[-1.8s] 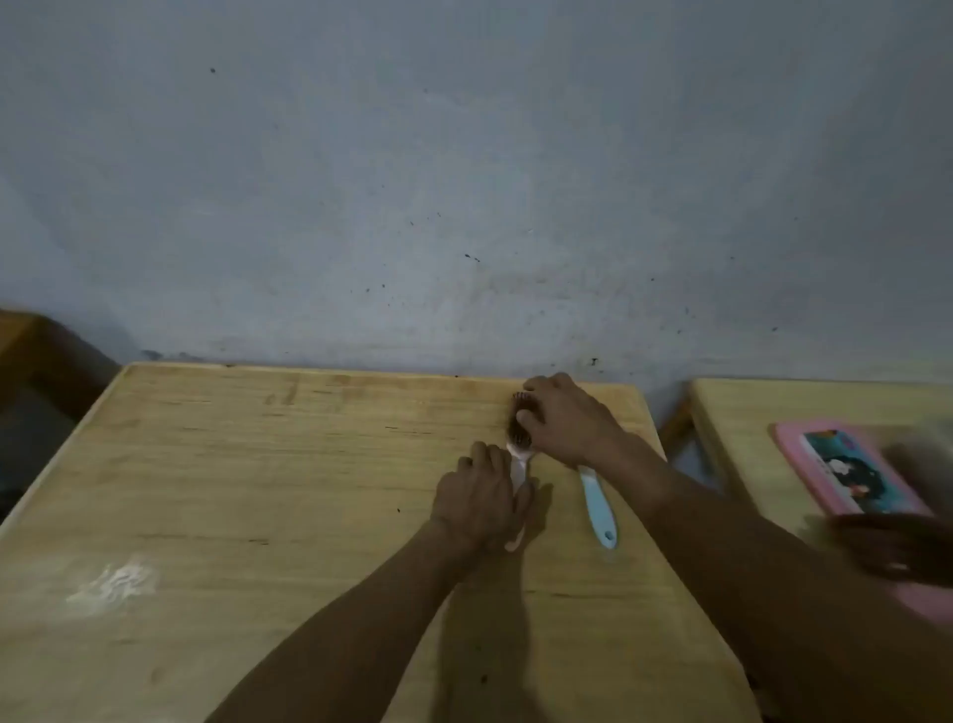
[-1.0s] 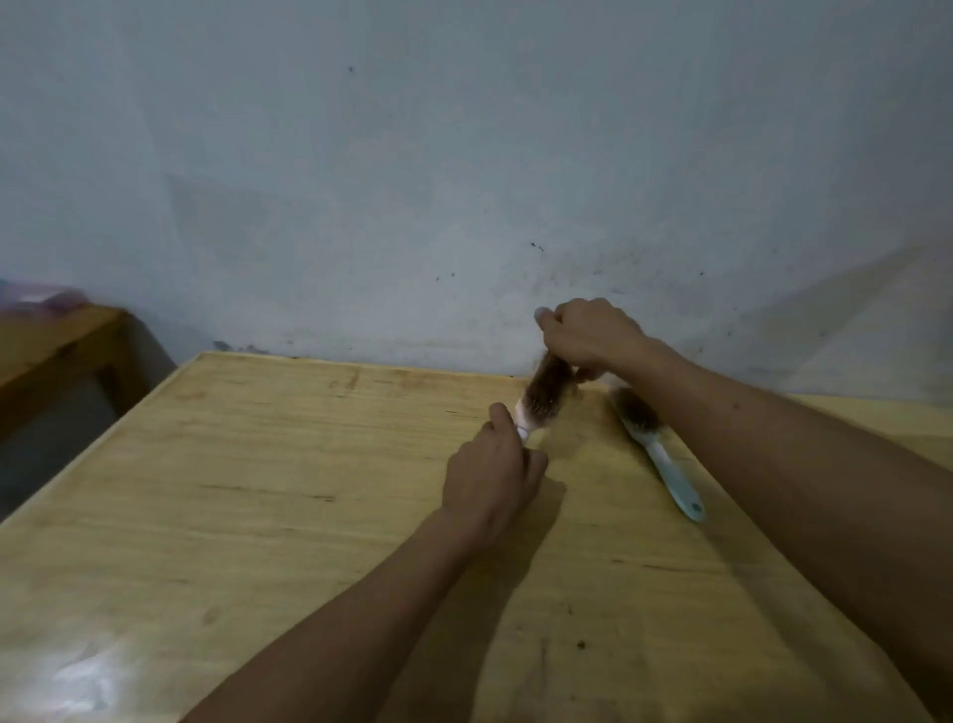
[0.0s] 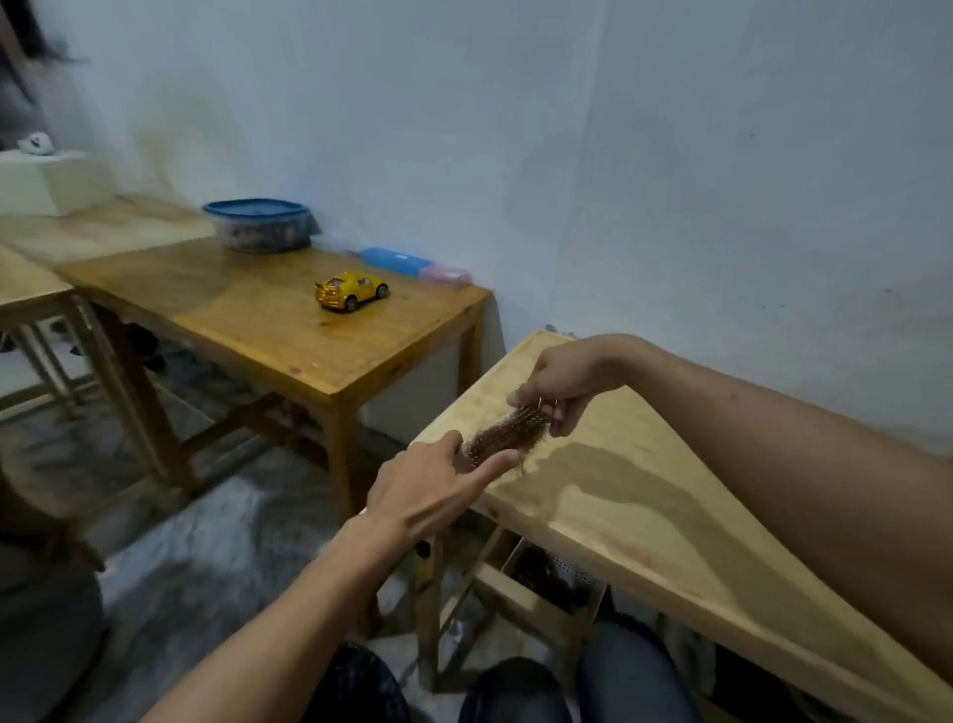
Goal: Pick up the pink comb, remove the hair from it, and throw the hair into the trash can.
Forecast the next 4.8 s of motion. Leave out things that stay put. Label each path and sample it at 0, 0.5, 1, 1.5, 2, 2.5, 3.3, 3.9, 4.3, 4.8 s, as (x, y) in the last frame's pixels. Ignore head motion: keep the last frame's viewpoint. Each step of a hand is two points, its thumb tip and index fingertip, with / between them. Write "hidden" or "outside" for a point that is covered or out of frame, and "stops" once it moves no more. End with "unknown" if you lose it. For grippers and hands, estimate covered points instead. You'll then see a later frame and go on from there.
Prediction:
pink comb: (474, 452) (299, 544) (234, 622) outside outside outside outside outside outside outside
brown hair clump: (508, 435) (317, 534) (257, 607) (244, 682) outside outside outside outside outside outside
left hand: (515, 451)/(466, 468) (333, 528)/(279, 585) (273, 592)/(209, 672) (242, 691)/outside outside outside outside outside outside outside
right hand: (510, 399)/(537, 411) (351, 499)/(361, 504) (317, 560)/(334, 568) (284, 631)/(289, 648) (313, 612)/(308, 628) outside (349, 711)/(323, 668) outside (303, 689)/(306, 695) outside

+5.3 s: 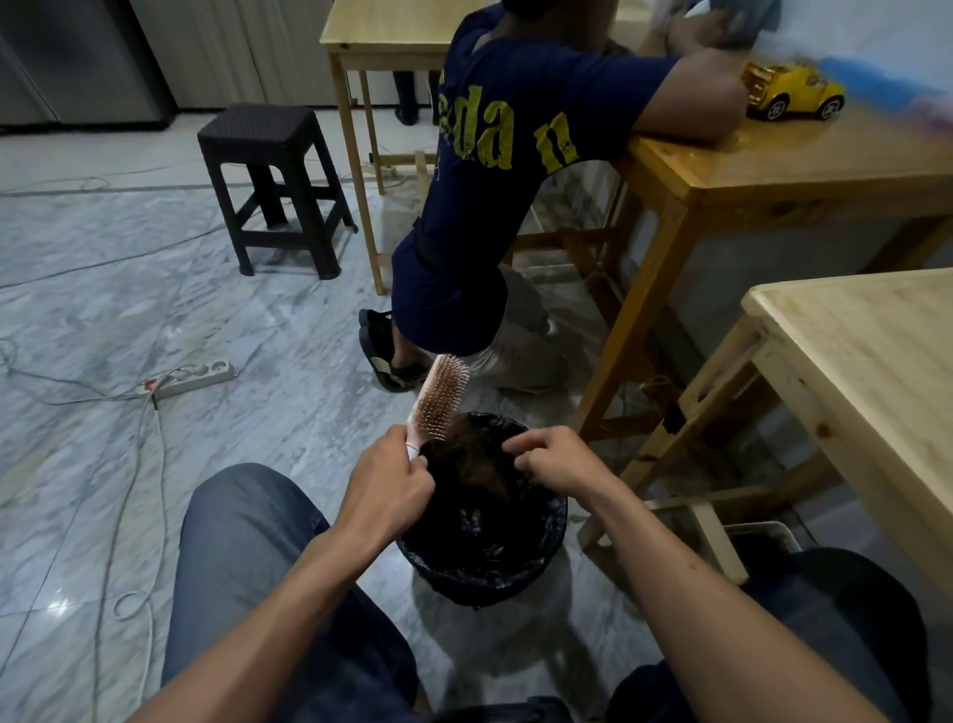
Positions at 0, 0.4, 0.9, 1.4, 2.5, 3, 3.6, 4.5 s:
pink comb: (421, 425) (432, 427) (425, 425) (403, 418) (419, 427) (404, 426) (424, 438) (409, 441)
brown hair clump: (466, 449) (472, 454) (472, 457) (459, 523) (459, 523) (444, 494) (458, 468) (466, 446)
left hand: (417, 454)/(418, 456) (427, 453)/(427, 453) (416, 453)/(419, 453) (393, 450)/(397, 453) (403, 460)/(410, 450) (388, 458)/(391, 440) (398, 472)/(403, 455) (381, 474)/(388, 457)
right hand: (517, 463)/(502, 449) (482, 442)/(483, 449) (478, 435)/(473, 416) (497, 437)/(496, 450) (461, 427)/(469, 405) (487, 423)/(487, 434) (485, 393)/(483, 395) (524, 384)/(521, 388)

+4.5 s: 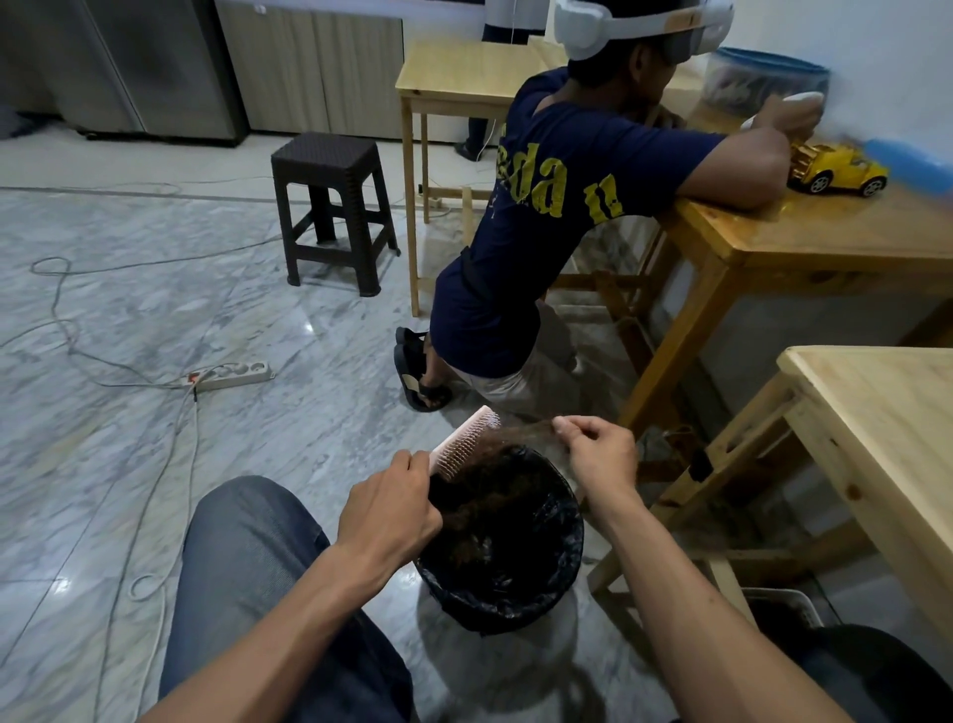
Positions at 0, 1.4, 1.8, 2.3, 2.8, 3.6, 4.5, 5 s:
pink comb: (445, 456) (437, 443) (432, 438) (430, 440) (465, 455) (466, 447) (479, 446) (455, 434)
brown hair clump: (503, 465) (487, 491) (494, 491) (489, 492) (500, 504) (490, 508) (508, 505) (507, 517)
left hand: (418, 484)/(424, 469) (420, 470)/(423, 459) (417, 467)/(419, 462) (422, 452)/(414, 449) (457, 468)/(449, 458) (459, 462)/(451, 451) (456, 481)/(472, 446) (433, 467)/(440, 432)
right hand: (558, 415)/(554, 418) (502, 456)/(503, 458) (534, 478)/(528, 447) (528, 461)/(529, 463) (500, 438)/(501, 451) (486, 463)/(487, 461) (500, 448)/(500, 466) (516, 441)/(519, 436)

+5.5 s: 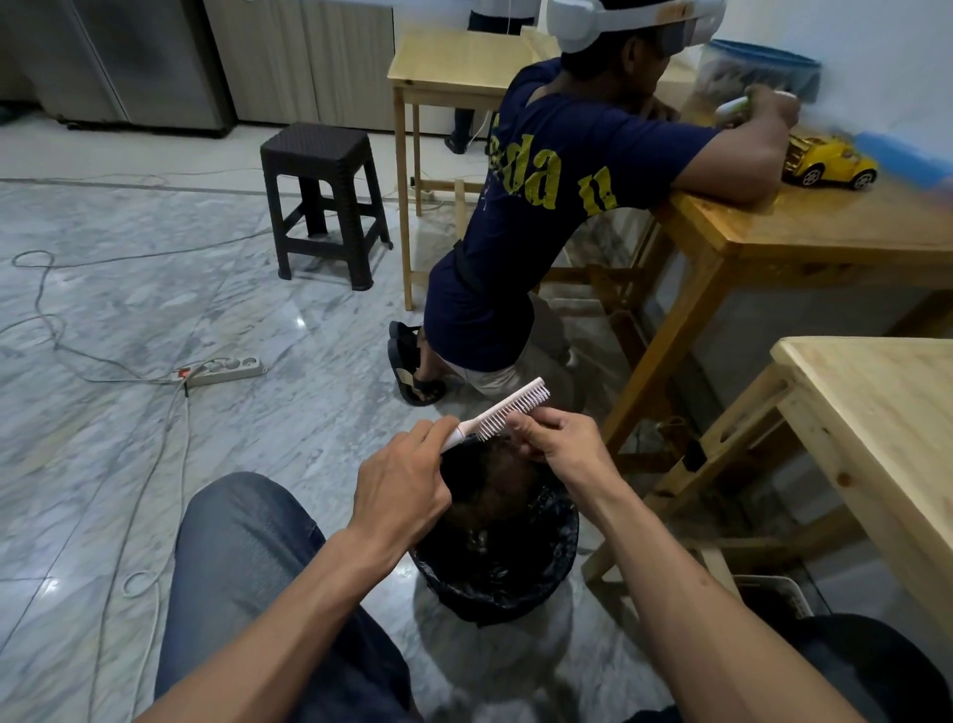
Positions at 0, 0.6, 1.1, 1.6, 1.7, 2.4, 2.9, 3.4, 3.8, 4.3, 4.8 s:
pink comb: (468, 429) (436, 429) (456, 432) (442, 427) (430, 423) (418, 410) (458, 414) (420, 429) (455, 420) (445, 424) (414, 384)
brown hair clump: (503, 486) (513, 497) (468, 500) stops
left hand: (430, 459)/(453, 428) (401, 458)/(427, 428) (403, 460)/(440, 430) (385, 431)/(425, 411) (375, 429)/(413, 407) (378, 438)/(394, 402) (408, 440)/(439, 407) (366, 454)/(395, 425) (416, 441)/(441, 413) (421, 443)/(431, 435) (377, 431)/(391, 390)
right hand: (507, 412)/(504, 426) (538, 414)/(526, 421) (504, 419)/(497, 421) (510, 451)/(497, 451) (519, 448)/(513, 459) (517, 452)/(515, 469) (498, 429)/(496, 420) (541, 434)/(535, 429) (486, 443)/(483, 441) (477, 471)/(492, 421) (521, 453)/(507, 467)

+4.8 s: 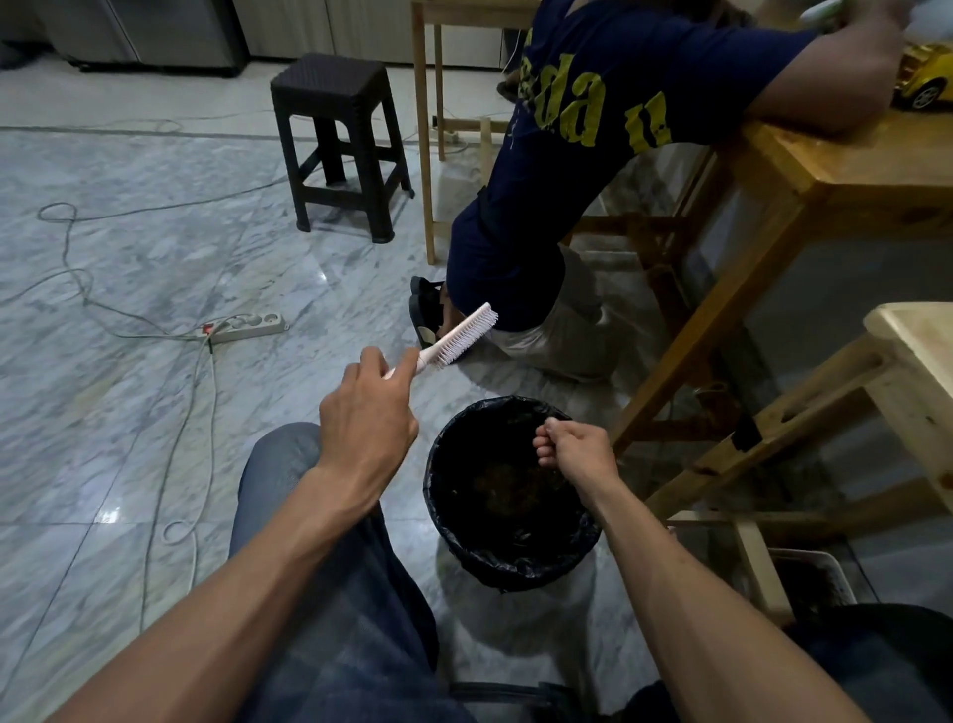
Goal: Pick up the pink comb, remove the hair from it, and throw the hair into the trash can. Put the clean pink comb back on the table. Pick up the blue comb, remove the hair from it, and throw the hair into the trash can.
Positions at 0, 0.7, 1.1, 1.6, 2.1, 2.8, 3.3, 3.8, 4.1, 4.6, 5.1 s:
pink comb: (435, 352) (470, 382) (529, 371) (801, 288) outside outside outside outside stops
left hand: (395, 403)/(409, 359) (447, 408)/(461, 387) (527, 403)/(534, 398) (821, 360)/(827, 308) outside outside outside unknown
right hand: (550, 424)/(535, 439) (533, 376)/(532, 382) (561, 340)/(558, 345) (936, 228)/(940, 214) outside outside outside unknown

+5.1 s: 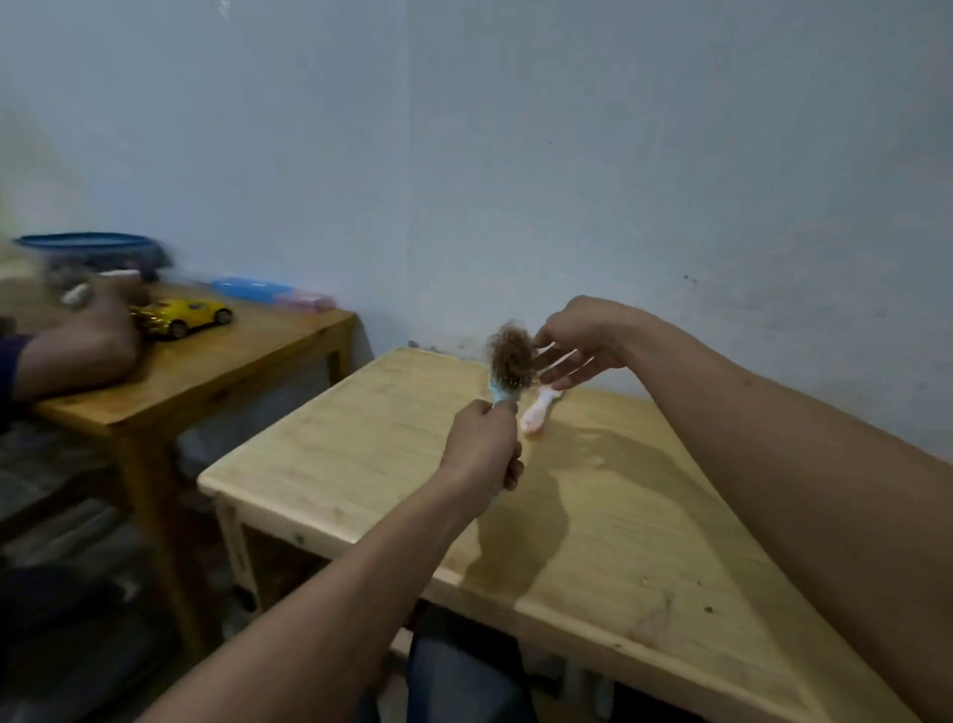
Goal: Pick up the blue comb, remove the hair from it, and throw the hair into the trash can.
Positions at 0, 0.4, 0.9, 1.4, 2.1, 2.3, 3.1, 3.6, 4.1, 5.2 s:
blue comb: (503, 398) (349, 459) (42, 659) outside outside outside outside outside outside outside
brown hair clump: (511, 356) (363, 415) (93, 588) outside outside outside outside outside outside outside
left hand: (507, 407)/(514, 422) (355, 445)/(371, 472) (77, 612)/(82, 689) outside outside outside outside outside outside outside
right hand: (547, 342)/(542, 355) (400, 395)/(404, 399) (148, 546)/(165, 541) outside (85, 683)/(101, 698) outside (170, 683)/(181, 686) outside outside outside

